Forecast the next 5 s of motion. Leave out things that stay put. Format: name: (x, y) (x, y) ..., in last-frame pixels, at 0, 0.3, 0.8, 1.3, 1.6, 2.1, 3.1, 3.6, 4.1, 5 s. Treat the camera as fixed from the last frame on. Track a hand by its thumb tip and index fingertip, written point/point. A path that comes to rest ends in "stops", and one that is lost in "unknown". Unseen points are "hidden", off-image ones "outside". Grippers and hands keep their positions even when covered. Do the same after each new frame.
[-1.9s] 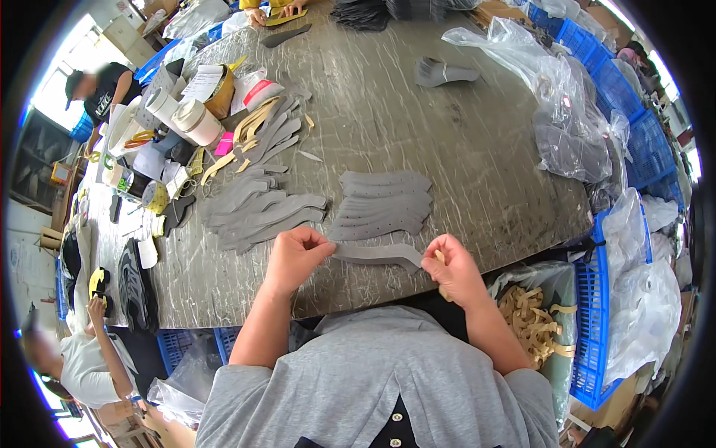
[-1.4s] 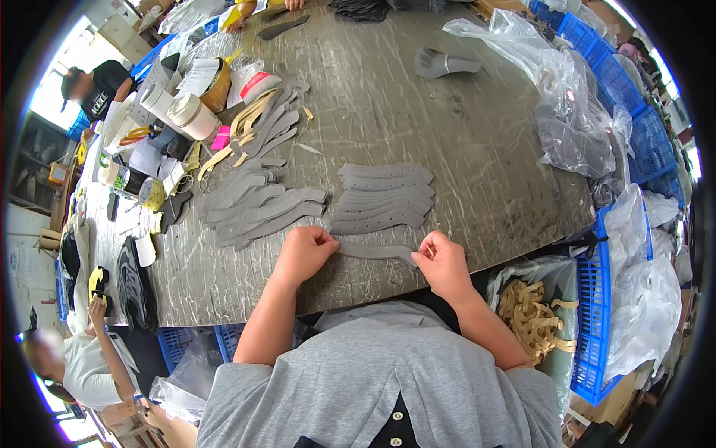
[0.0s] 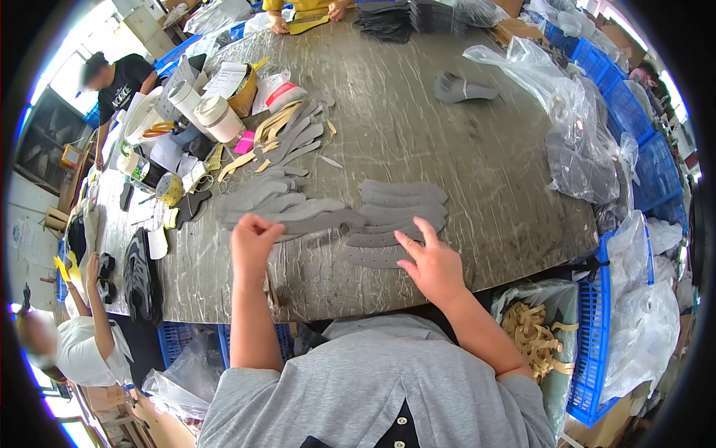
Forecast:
gray curved adhesive strip: hidden hidden hidden (396, 247) (393, 257) (392, 262) (387, 262) (308, 224) (299, 229) (299, 229)
gray curved adhesive strip: hidden hidden hidden hidden hidden hidden hidden hidden (329, 279) (412, 283)
gray perforated shoe panel: (377, 258) (376, 260) (384, 262) (392, 263) (392, 263) (392, 263) (387, 260) (307, 222) (299, 227) (299, 227)
bunch of tan backing paper: hidden hidden hidden (470, 251) (462, 289) (439, 271) (430, 280) (417, 268) (417, 279) (428, 266)
left hand: (279, 227)/(273, 218) (305, 235)/(280, 205) (417, 297)/(415, 236) (344, 246)/(341, 245) (344, 251)/(341, 255) (354, 254)/(347, 253) (342, 253)/(336, 252) (302, 236)/(298, 225) (418, 293)/(410, 228) (401, 261)/(402, 255)
right hand: (404, 263)/(403, 239) (394, 273)/(389, 257) (395, 280)/(394, 278) (496, 227)/(495, 230) (449, 269)/(453, 265) (425, 269)/(435, 265) (426, 277)/(425, 263) (417, 270)/(414, 248) (394, 284)/(398, 272) (436, 247)/(432, 250)

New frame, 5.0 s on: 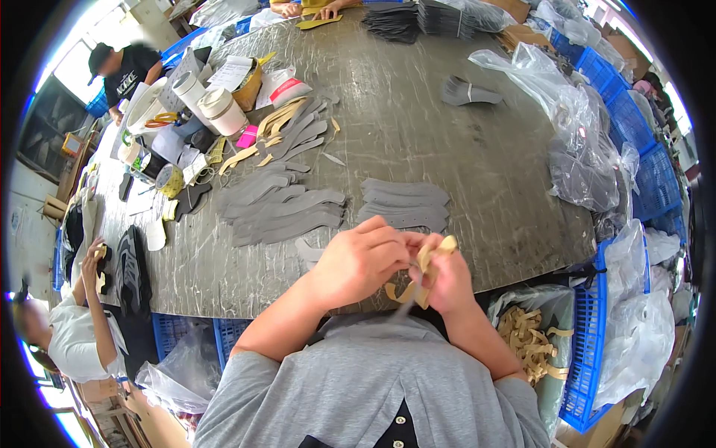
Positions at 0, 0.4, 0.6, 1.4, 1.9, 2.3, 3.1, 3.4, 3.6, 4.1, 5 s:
gray curved adhesive strip: (412, 282) (392, 257) (404, 259) (397, 260) (395, 258) (300, 227) stops
gray curved adhesive strip: hidden hidden hidden hidden hidden hidden (334, 284) (337, 287) (390, 277) (415, 249) (396, 251)
gray perforated shoe panel: hidden (398, 252) (398, 252) (398, 252) (398, 253) (300, 224) stops
bunch of tan backing paper: (427, 267) (492, 283) (465, 287) (441, 262) (428, 282) (439, 275) (410, 280) (412, 281) (415, 291) (443, 269) (444, 253)
left hand: (401, 261)/(403, 254) (338, 256)/(336, 255) (351, 257)/(348, 258) (355, 258)/(352, 255) (355, 256)/(352, 252) (283, 236)/(268, 219) (426, 310)/(416, 230) (422, 311)/(423, 235) (397, 256)/(411, 226) (390, 248)/(386, 244) (356, 246)/(351, 246)
right hand: (436, 248)/(431, 250) (496, 249)/(501, 243) (445, 267)/(451, 255) (432, 263)/(439, 257) (435, 280)/(422, 262) (424, 271)/(423, 263) (387, 291)/(390, 276) (386, 295)/(391, 280) (395, 275)/(397, 275) (465, 240)/(463, 241) (432, 252)/(442, 248)

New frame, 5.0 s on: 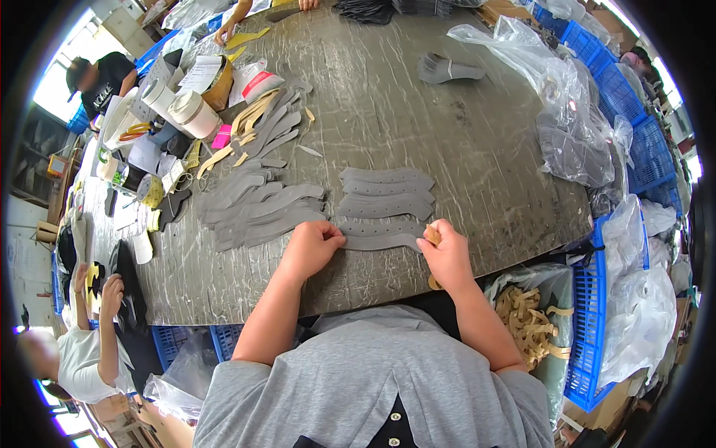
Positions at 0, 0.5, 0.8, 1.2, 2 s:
gray curved adhesive strip: (383, 242) (377, 241) (377, 242) (282, 223) (282, 223)
gray perforated shoe panel: (383, 233) (377, 235) (377, 236) (282, 220) (282, 220)
bunch of tan backing paper: (433, 240) (410, 248) (420, 253) (405, 237) (408, 283)
left hand: (341, 240)/(336, 240) (344, 238)/(338, 235) (336, 240)/(332, 235) (260, 228)/(245, 220) (426, 313)/(416, 226)
right hand: (421, 239)/(431, 235) (416, 248)/(407, 241) (426, 250)/(412, 235) (410, 240)/(399, 221) (380, 292)/(392, 273)

